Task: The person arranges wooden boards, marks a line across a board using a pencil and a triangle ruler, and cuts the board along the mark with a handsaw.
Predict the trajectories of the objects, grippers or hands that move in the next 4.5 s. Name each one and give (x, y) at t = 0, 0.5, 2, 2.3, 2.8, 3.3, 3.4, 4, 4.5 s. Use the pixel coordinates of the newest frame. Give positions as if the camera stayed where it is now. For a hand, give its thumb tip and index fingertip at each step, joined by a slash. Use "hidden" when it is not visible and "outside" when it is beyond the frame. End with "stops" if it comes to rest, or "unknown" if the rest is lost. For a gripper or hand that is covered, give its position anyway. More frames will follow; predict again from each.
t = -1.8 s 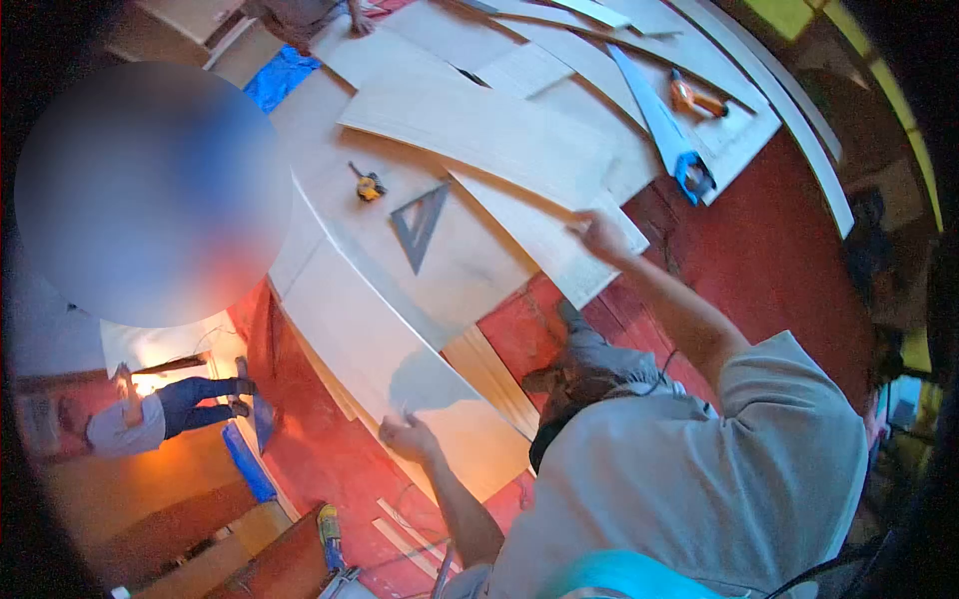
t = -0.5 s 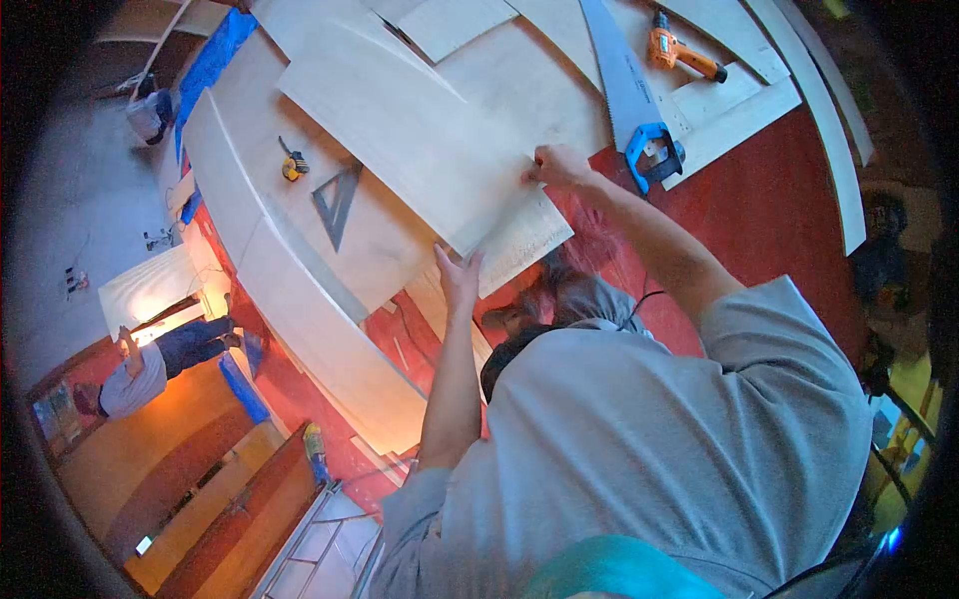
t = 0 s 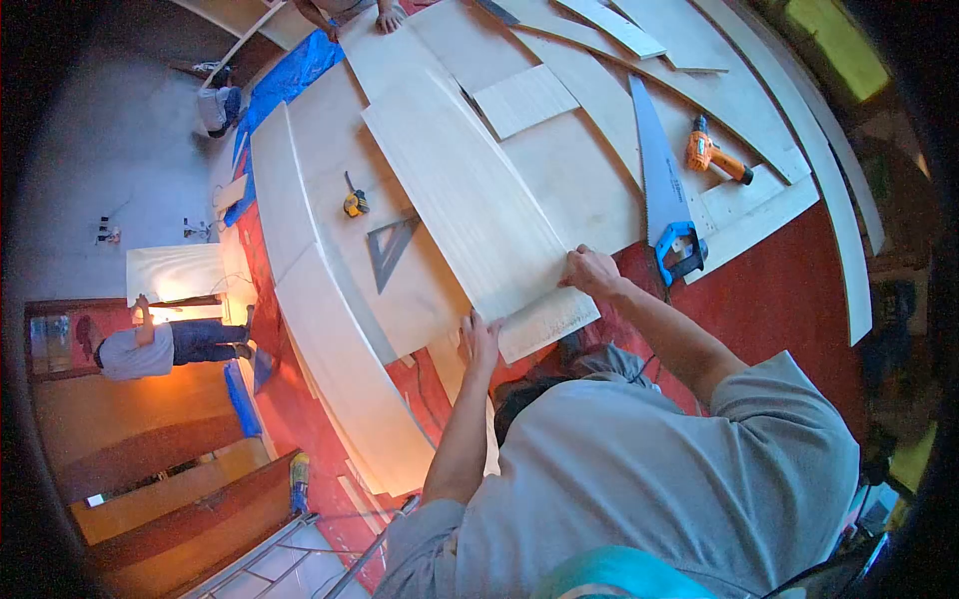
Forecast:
short plywood board: (462, 187) (438, 172) (444, 250) (418, 178) (399, 113) (386, 108) stops
long plywood board: (532, 319) (532, 319) (532, 319) (532, 319) (532, 319) (532, 319) (532, 319) (442, 218) (426, 204)
left hand: (502, 321)/(476, 312) (478, 290)/(462, 299) (473, 394)/(456, 393) (443, 316)/(425, 316) (405, 232)/(392, 232) (398, 202)/(381, 202) (403, 210)/(384, 210) (419, 238)/(394, 239) (387, 199)/(377, 205)
right hand: (560, 283)/(574, 267) (538, 245)/(555, 239) (542, 367)/(546, 355) (513, 280)/(525, 270) (469, 196)/(483, 191) (462, 166)/(468, 163) stops

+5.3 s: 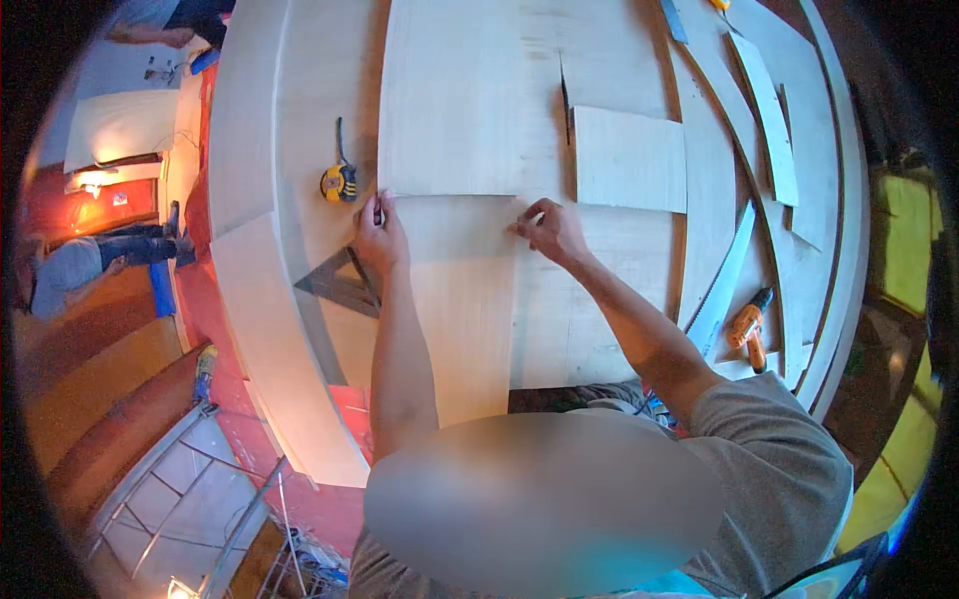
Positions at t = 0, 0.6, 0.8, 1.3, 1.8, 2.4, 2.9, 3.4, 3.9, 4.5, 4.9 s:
short plywood board: (450, 75) (473, 63) (472, 60) (476, 61) (468, 66) (468, 72) (468, 69) (462, 71) (453, 75) (477, 48) (477, 48)
dark pencil: (527, 223) (547, 347) (546, 327) (551, 220) (540, 200) (467, 204) (449, 201) (428, 206) (569, 204) (605, 279) (615, 271)
left hand: (388, 194)/(379, 198) (396, 187)/(388, 192) (394, 185)/(385, 189) (394, 186)/(389, 188) (390, 186)/(388, 186) (394, 186)/(388, 187) (397, 182)/(390, 183) (394, 184)/(383, 190) (391, 186)/(379, 190) (392, 298)/(372, 292) (357, 296)/(347, 293)
right hand: (513, 229)/(531, 227) (535, 289)/(520, 316) (542, 261)/(523, 283) (559, 216)/(546, 230) (548, 208)/(546, 199) (473, 213)/(466, 204) (457, 213)/(450, 206) (433, 218)/(426, 208) (570, 217)/(565, 213) (596, 264)/(606, 283) (606, 258)/(609, 273)

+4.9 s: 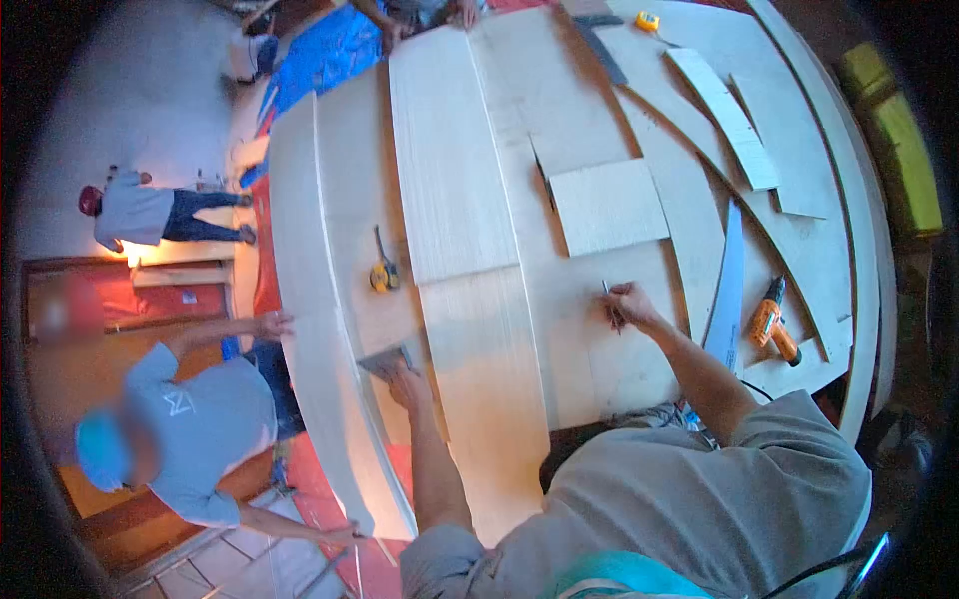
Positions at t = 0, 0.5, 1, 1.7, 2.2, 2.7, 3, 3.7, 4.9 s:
gray triangle ruler: (388, 364) (461, 326) (499, 313) (502, 293) (498, 289) (498, 290) (497, 289) (498, 290) (601, 172)
dark pencil: (611, 305) (611, 309) (531, 291) (533, 267) (534, 262) (534, 264) (533, 262) (532, 261) (646, 182)
left hand: (410, 365)/(401, 363) (487, 336)/(478, 335) (490, 306)/(473, 298) (501, 291)/(468, 279) (509, 287)/(468, 274) (503, 288)/(467, 277) (503, 289)/(467, 278) (500, 289)/(467, 277) (440, 419)/(438, 429)
right hand: (601, 296)/(607, 308) (600, 300)/(609, 311) (521, 296)/(537, 301) (518, 274)/(522, 281) (518, 268)/(519, 273) (518, 272)/(520, 276) (518, 270)/(520, 274) (517, 271)/(520, 277) (631, 180)/(644, 190)

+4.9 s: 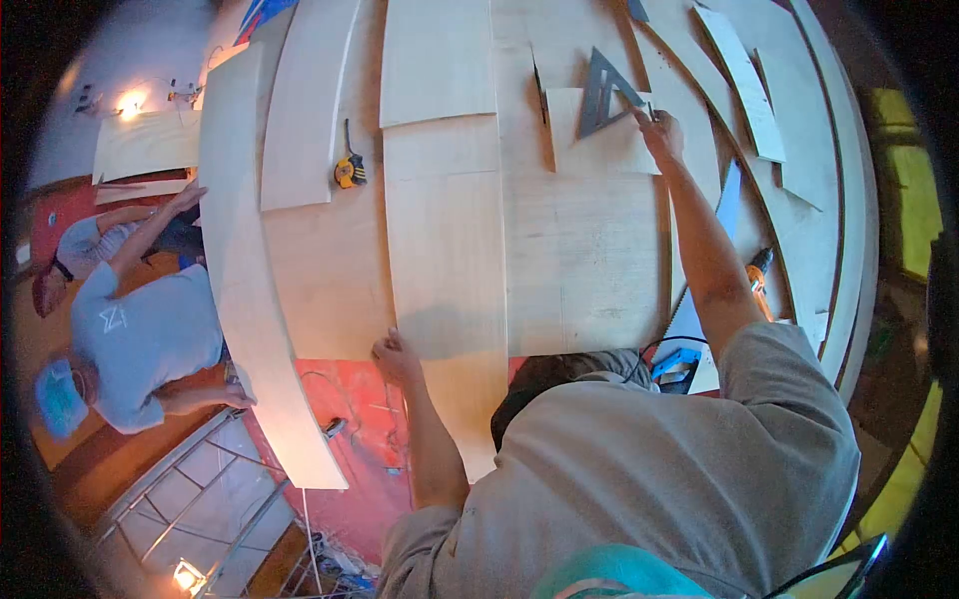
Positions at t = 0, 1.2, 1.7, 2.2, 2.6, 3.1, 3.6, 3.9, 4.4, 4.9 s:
long plywood board: (444, 210) (466, 319) (486, 349) (476, 338) (478, 332) (479, 325) (456, 321) (444, 332) (463, 318) (471, 314)
dark pencil: (652, 114) (608, 326) (537, 371) (514, 399) (320, 438) (478, 347) (639, 243) stops
blue-handled handsaw: (698, 292) (698, 292) (698, 292) (698, 292) (698, 292) (698, 292) (698, 292) (693, 299) (705, 281) (742, 348)
left hand: (393, 332)/(389, 343) (429, 458)/(433, 461) (434, 468)/(440, 466) (430, 467)/(439, 465) (427, 447)/(429, 444) (428, 431)/(429, 427) (418, 350)/(416, 348) (410, 358)/(410, 352) (431, 375)/(415, 360) (429, 383)/(417, 364)
right hand: (636, 108)/(647, 123) (592, 326)/(587, 311) (508, 392)/(513, 390) (492, 412)/(508, 417) (333, 462)/(325, 451) (550, 400)/(549, 378) (651, 276)/(651, 262) (690, 382)/(697, 376) (691, 378)/(691, 374) (728, 512)/(738, 494)

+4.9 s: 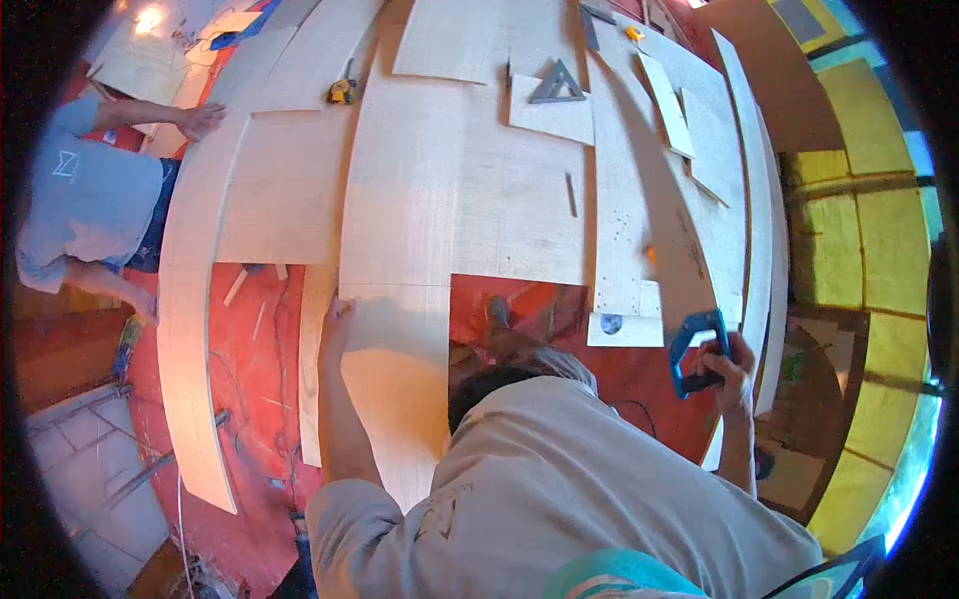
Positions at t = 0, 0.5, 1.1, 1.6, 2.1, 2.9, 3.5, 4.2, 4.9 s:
blue-handled handsaw: (671, 240) (458, 269) (422, 291) (412, 283) (427, 279) (336, 275) (428, 284) (417, 284) (399, 283)
left hand: (353, 297)/(344, 280) (337, 307)/(342, 320) (333, 295)/(342, 312) (334, 294)/(345, 314) (337, 294)/(346, 318) (335, 298)/(342, 306) (349, 301)/(351, 321) stops
right hand: (713, 358)/(714, 344) (574, 317)/(562, 289) (494, 317)/(481, 292) (495, 316)/(511, 302) (522, 304)/(540, 291) (386, 302)/(400, 297) (528, 312)/(526, 308) (493, 313)/(481, 301) (489, 315)/(479, 302)

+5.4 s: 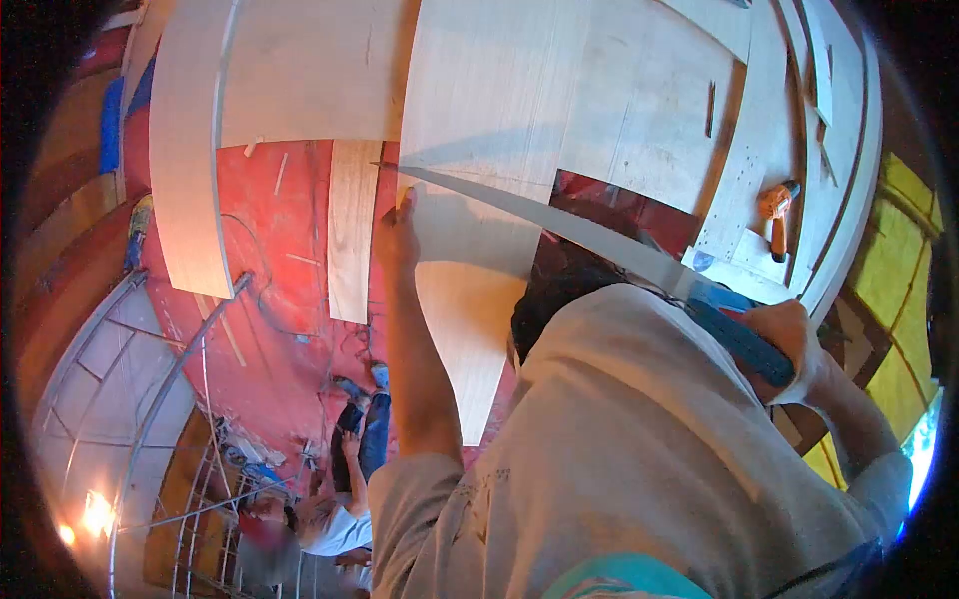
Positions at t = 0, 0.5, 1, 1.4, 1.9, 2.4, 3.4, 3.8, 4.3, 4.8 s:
blue-handled handsaw: (599, 240) (528, 208) (475, 189) (419, 175) (567, 220) (614, 245) (371, 166) (572, 218) (633, 242) (528, 198)
right hand: (736, 364)/(726, 328) (647, 300)/(636, 272) (580, 255)/(576, 237) (528, 234)/(524, 216) (691, 322)/(681, 296) (736, 357)/(730, 336) (454, 211)/(452, 202) (691, 319)/(672, 293) (744, 357)/(726, 319) (623, 275)/(619, 252)

